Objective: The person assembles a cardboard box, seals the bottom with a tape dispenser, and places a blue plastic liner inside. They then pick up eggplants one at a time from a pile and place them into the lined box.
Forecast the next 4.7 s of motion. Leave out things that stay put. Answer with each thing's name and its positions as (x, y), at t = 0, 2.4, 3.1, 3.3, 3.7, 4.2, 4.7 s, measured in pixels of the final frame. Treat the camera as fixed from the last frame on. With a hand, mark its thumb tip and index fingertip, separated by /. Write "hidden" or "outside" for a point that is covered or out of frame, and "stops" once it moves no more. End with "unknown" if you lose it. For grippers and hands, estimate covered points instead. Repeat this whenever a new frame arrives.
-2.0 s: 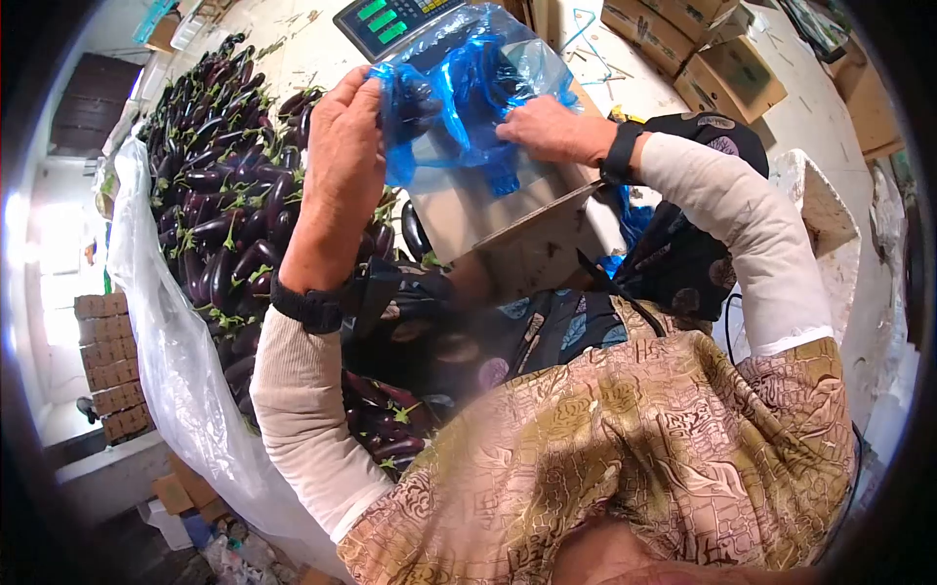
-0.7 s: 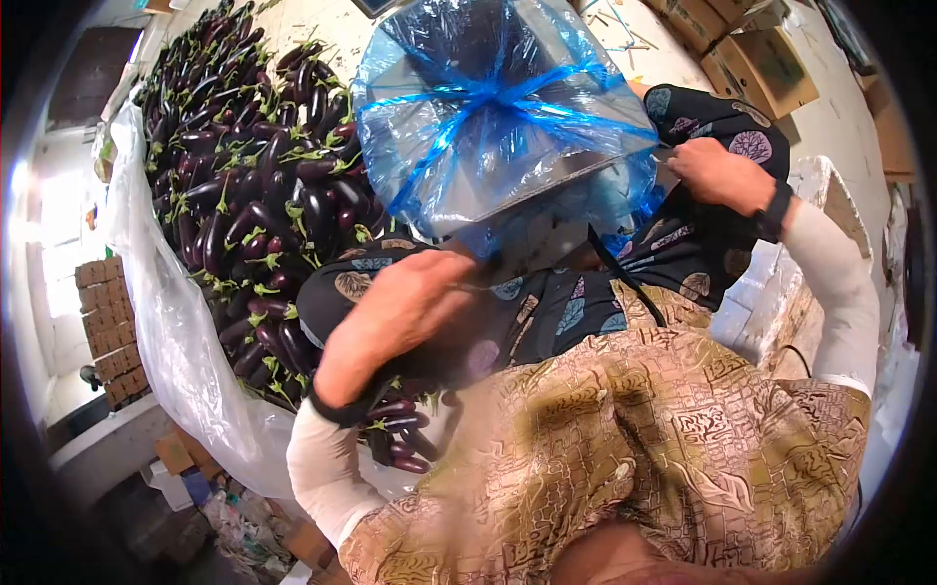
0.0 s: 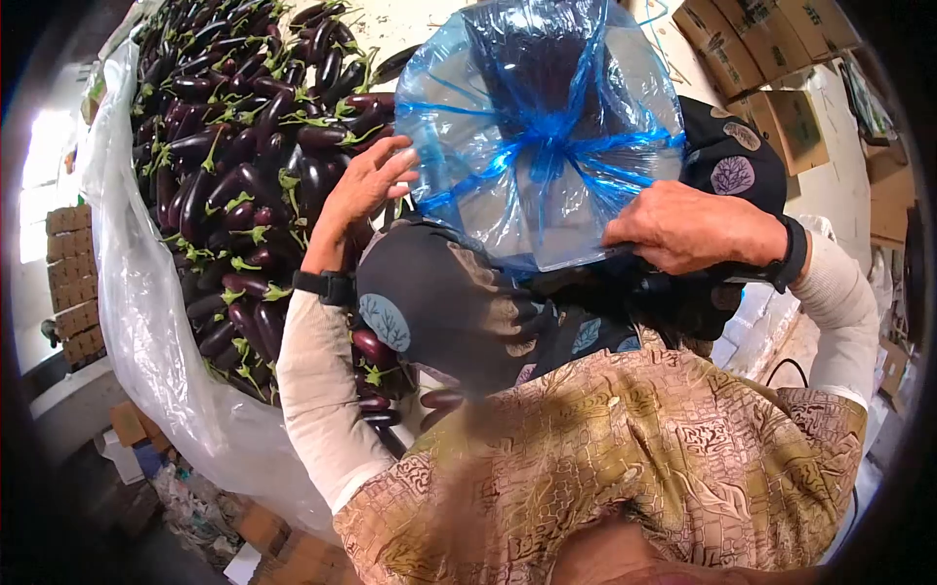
blue plastic liner bag: (539, 139) (579, 143) (590, 111) (577, 104) (566, 99) (559, 102) (550, 119)
open cardboard box: (545, 139) (578, 144) (580, 129) (576, 125) (582, 87) (572, 107) (558, 113)
left hand: (409, 153)/(411, 148) (626, 33)/(613, 21) (651, 260)/(684, 213) (633, 261)/(680, 234) outside outside (401, 1)/outside
right hand: (637, 256)/(618, 246) (648, 51)/(657, 55) (658, 26)/(658, 38) (646, 25)/(637, 10) outside (635, 194)/(623, 177) (571, 134)/(558, 100)

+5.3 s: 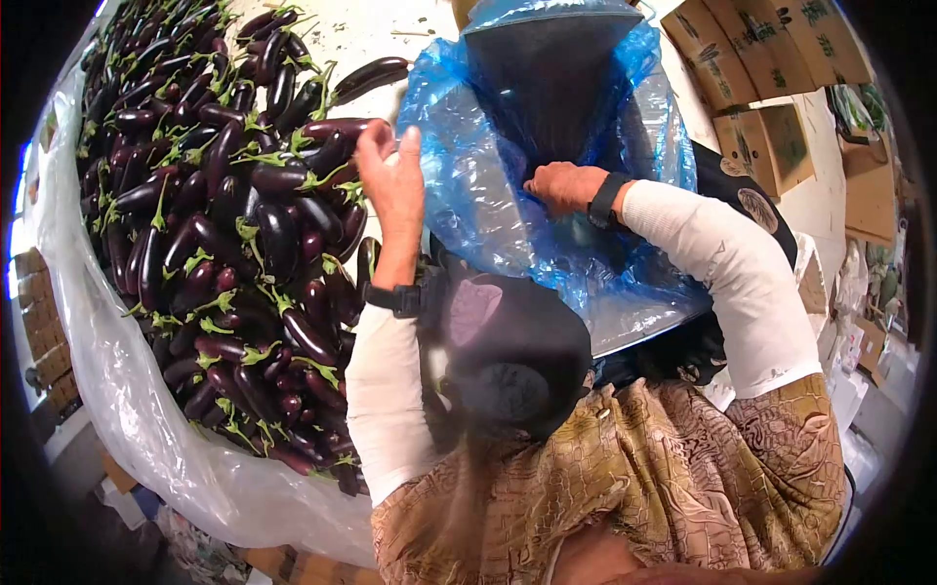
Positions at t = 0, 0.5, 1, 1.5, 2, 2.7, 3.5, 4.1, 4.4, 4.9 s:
blue plastic liner bag: (553, 183) (564, 160) (559, 157) (561, 186) (530, 157) (520, 139) stops
dark purple eggplant: hidden hidden hidden hidden (254, 387) (254, 387) (256, 384) (305, 367) (318, 352) (361, 322)
left hand: (421, 127)/(392, 116) (547, 188)/(565, 161) (545, 138)/(537, 117) (472, 202)/(477, 156) (446, 400)/(446, 391) (411, 435)/(404, 432) (276, 405)/(255, 417) (317, 391)/(322, 390) (325, 380)/(327, 380) (207, 351)/(217, 354)
right hand: (549, 197)/(543, 196) (567, 255)/(562, 253) (567, 265)/(564, 262) (564, 200)/(552, 189) (524, 169)/(514, 173) (556, 230)/(552, 225) (559, 259)/(551, 249) (543, 243)/(543, 225) (554, 232)/(557, 230) (560, 224)/(559, 232)

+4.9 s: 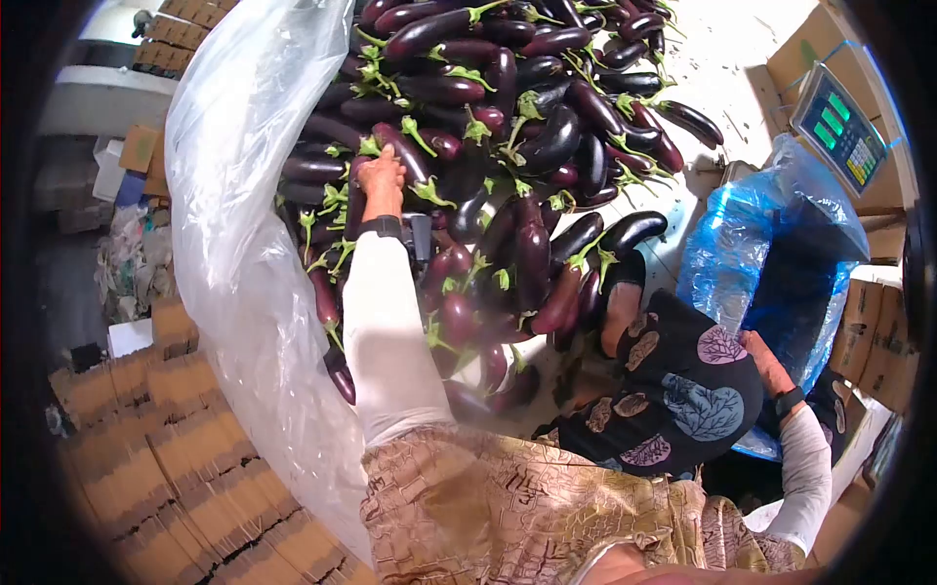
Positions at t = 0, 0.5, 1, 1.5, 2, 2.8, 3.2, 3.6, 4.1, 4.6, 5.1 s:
reddish purple eggplant: (401, 152) (446, 164) (781, 259) (817, 306) (778, 305) hidden hidden hidden hidden hidden hidden
large dark eggplant: (504, 82) (504, 82) (504, 82) (504, 82) (504, 82) (504, 82) (504, 82) (507, 78) (581, 59) (670, 131) (856, 285)
left hand: (387, 143)/(392, 155) (484, 228)/(493, 229) (724, 441)/(724, 444) (696, 359)/(707, 338) (628, 297)/(631, 292) (531, 206)/(534, 201) (484, 119)/(483, 114) (521, 88)/(493, 68) (582, 63)/(568, 33) (622, 62)/(688, 65) (870, 276)/(864, 218)
right hand: (732, 343)/(725, 347) (777, 284)/(776, 291) (843, 277)/(782, 225) (834, 333)/(812, 295) (776, 319)/(774, 307) (704, 308)/(706, 297) (704, 312)/(703, 310) (702, 320)/(703, 316) (705, 315)/(707, 305) (755, 301)/(759, 301) (838, 395)/(827, 303)

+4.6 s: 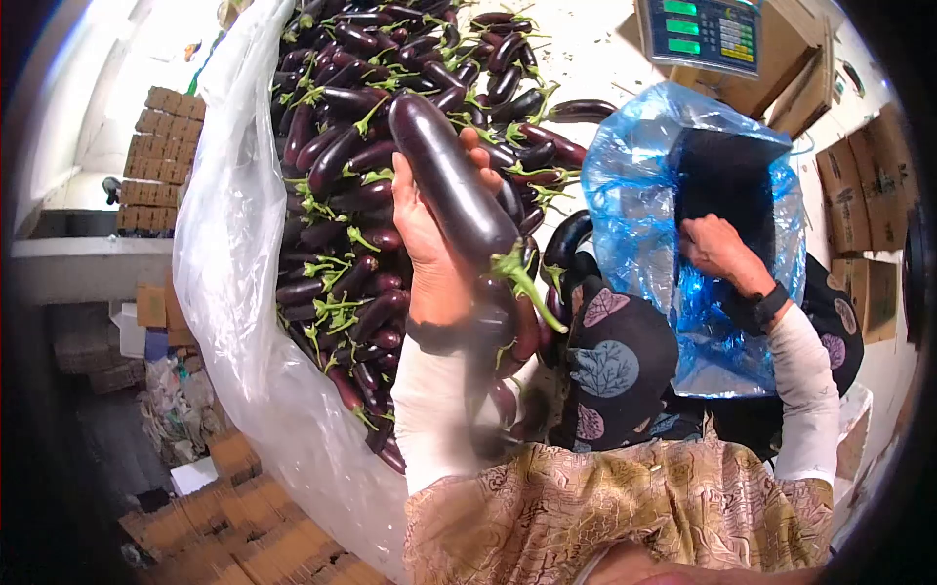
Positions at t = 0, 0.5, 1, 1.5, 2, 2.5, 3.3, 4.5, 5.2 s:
large dark eggplant: (451, 178) (657, 182) (731, 248) (719, 276) (707, 253) (706, 264) stops
long glossy eggplant: hidden hidden hidden hidden hidden hidden (421, 222) (408, 167) (638, 214)
left hand: (393, 158)/(442, 120) (641, 172)/(631, 119) (755, 243)/(736, 219) (742, 249)/(731, 266) (722, 244)/(706, 240) (722, 263)/(716, 254) (419, 211)/(410, 199) (383, 193)/(414, 186) (604, 217)/(633, 251)
right hand: (683, 244)/(691, 241) (717, 303)/(674, 218) (783, 275)/(732, 292) (810, 298)/(791, 284) (820, 299)/(807, 280) (805, 293)/(792, 270) (731, 312)/(724, 305) (674, 283)/(675, 282) (696, 198)/(657, 165)

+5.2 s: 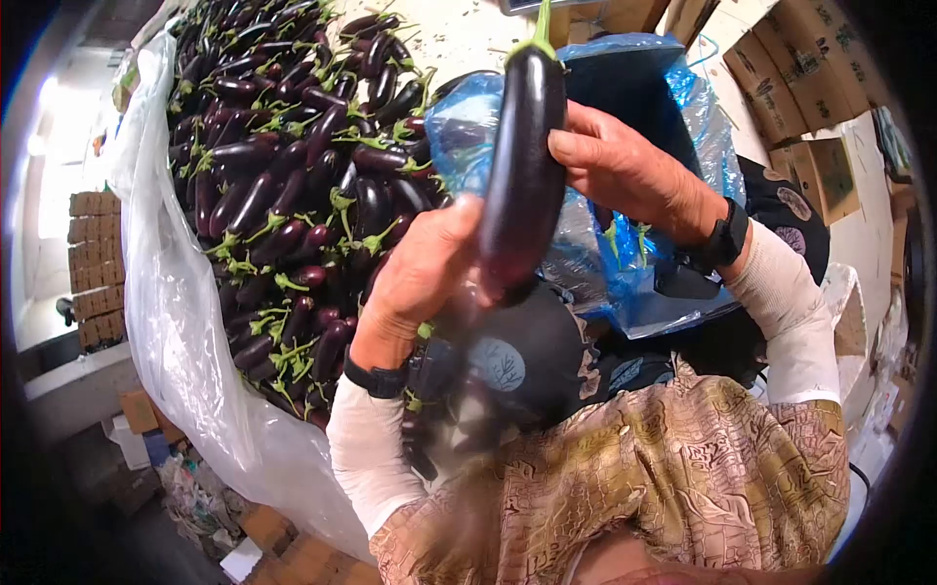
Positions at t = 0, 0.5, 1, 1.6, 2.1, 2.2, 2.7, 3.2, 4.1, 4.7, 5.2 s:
long glossy eggplant: (521, 175) (700, 234) (623, 224) (613, 236) hidden hidden hidden hidden hidden (629, 222) hidden
plump purple eggplant: (268, 208) (268, 208) (268, 208) (268, 208) (268, 208) (268, 208) (268, 208) (285, 192) (572, 212) (674, 219) (623, 237)
left hand: (462, 197)/(514, 219) (439, 208)/(450, 199) (463, 239)/(472, 233) (470, 262)/(479, 257) (487, 276)/(489, 268) (481, 277)/(486, 271) (316, 255)/(312, 251) (279, 226)/(271, 224) (446, 208)/(457, 238) (463, 208)/(470, 200) (473, 270)/(478, 263)
right hand: (550, 141)/(506, 120) (684, 205)/(677, 191) (607, 212)/(622, 188) (599, 193)/(612, 199) (611, 199)/(612, 197) (611, 201)/(609, 197) (618, 191)/(618, 186) (628, 206)/(619, 194) (610, 249)/(555, 155) (649, 205)/(651, 184) (597, 230)/(607, 210)

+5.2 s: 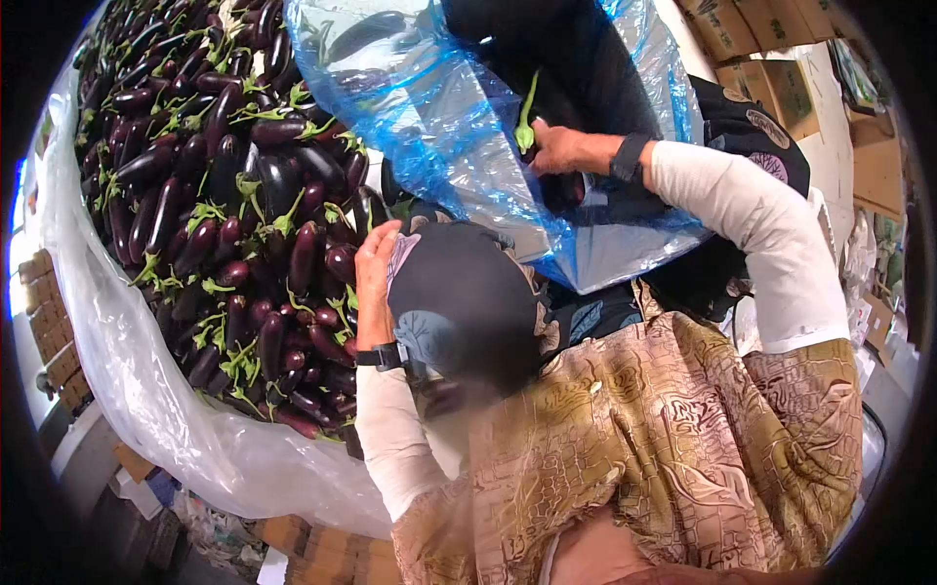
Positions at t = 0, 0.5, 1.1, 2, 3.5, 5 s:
purple eggplant with long stem: (191, 251) (191, 251) (191, 251) (206, 240) (687, 32) (525, 167)
left hand: (391, 232)/(397, 222) (391, 236)/(395, 228) (310, 222)/(312, 213) (210, 248)/(195, 219) (637, 83)/(635, 2) (519, 114)/(511, 104)
right hand: (525, 164)/(534, 140) (512, 140)/(515, 129) (530, 158)/(526, 147) (581, 156)/(594, 154) outside/(649, 12) (555, 99)/(558, 93)

